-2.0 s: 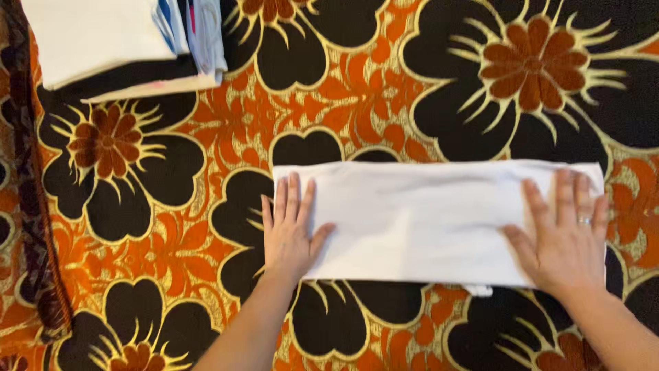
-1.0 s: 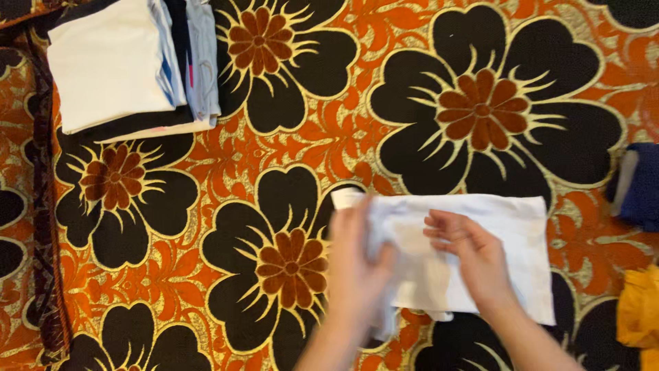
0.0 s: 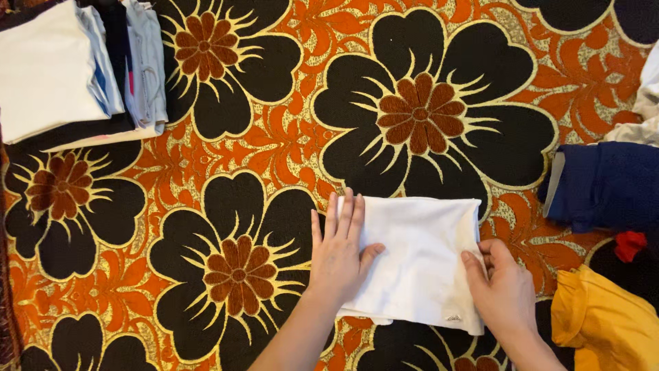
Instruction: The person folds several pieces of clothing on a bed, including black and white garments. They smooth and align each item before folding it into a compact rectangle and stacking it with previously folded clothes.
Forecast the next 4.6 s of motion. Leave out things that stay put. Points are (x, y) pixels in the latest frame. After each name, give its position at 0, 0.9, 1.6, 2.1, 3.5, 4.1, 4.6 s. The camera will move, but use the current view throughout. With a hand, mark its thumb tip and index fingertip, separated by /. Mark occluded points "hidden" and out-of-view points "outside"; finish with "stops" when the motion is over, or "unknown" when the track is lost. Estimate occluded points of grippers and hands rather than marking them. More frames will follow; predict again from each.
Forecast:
white folded garment: (409, 261) (398, 136) (402, 184) (404, 192) (25, 49) (12, 61) outside
left hand: (383, 243)/(356, 197) (307, 147)/(303, 125) (358, 189)/(362, 161) (343, 184)/(302, 165) outside outside outside
right hand: (465, 255)/(478, 251) (473, 143)/(469, 124) (421, 197)/(416, 165) (440, 194)/(491, 164) (35, 28)/outside outside outside

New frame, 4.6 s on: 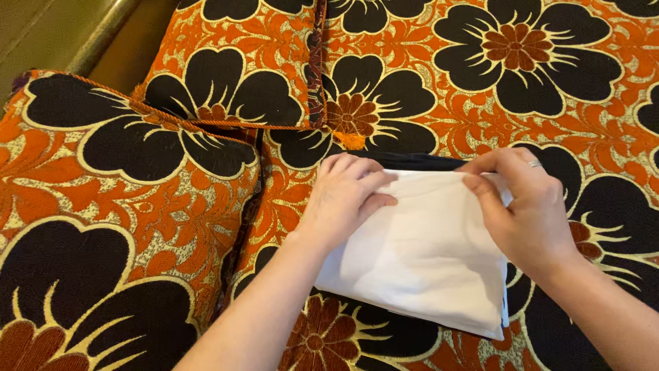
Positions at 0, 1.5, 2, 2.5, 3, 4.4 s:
white folded garment: (417, 247) (395, 246) stops
left hand: (395, 204)/(394, 180) (390, 222)/(360, 166) (610, 330)/(599, 264) outside outside outside
right hand: (469, 176)/(474, 171) (411, 264)/(443, 193) (627, 350)/outside outside outside outside

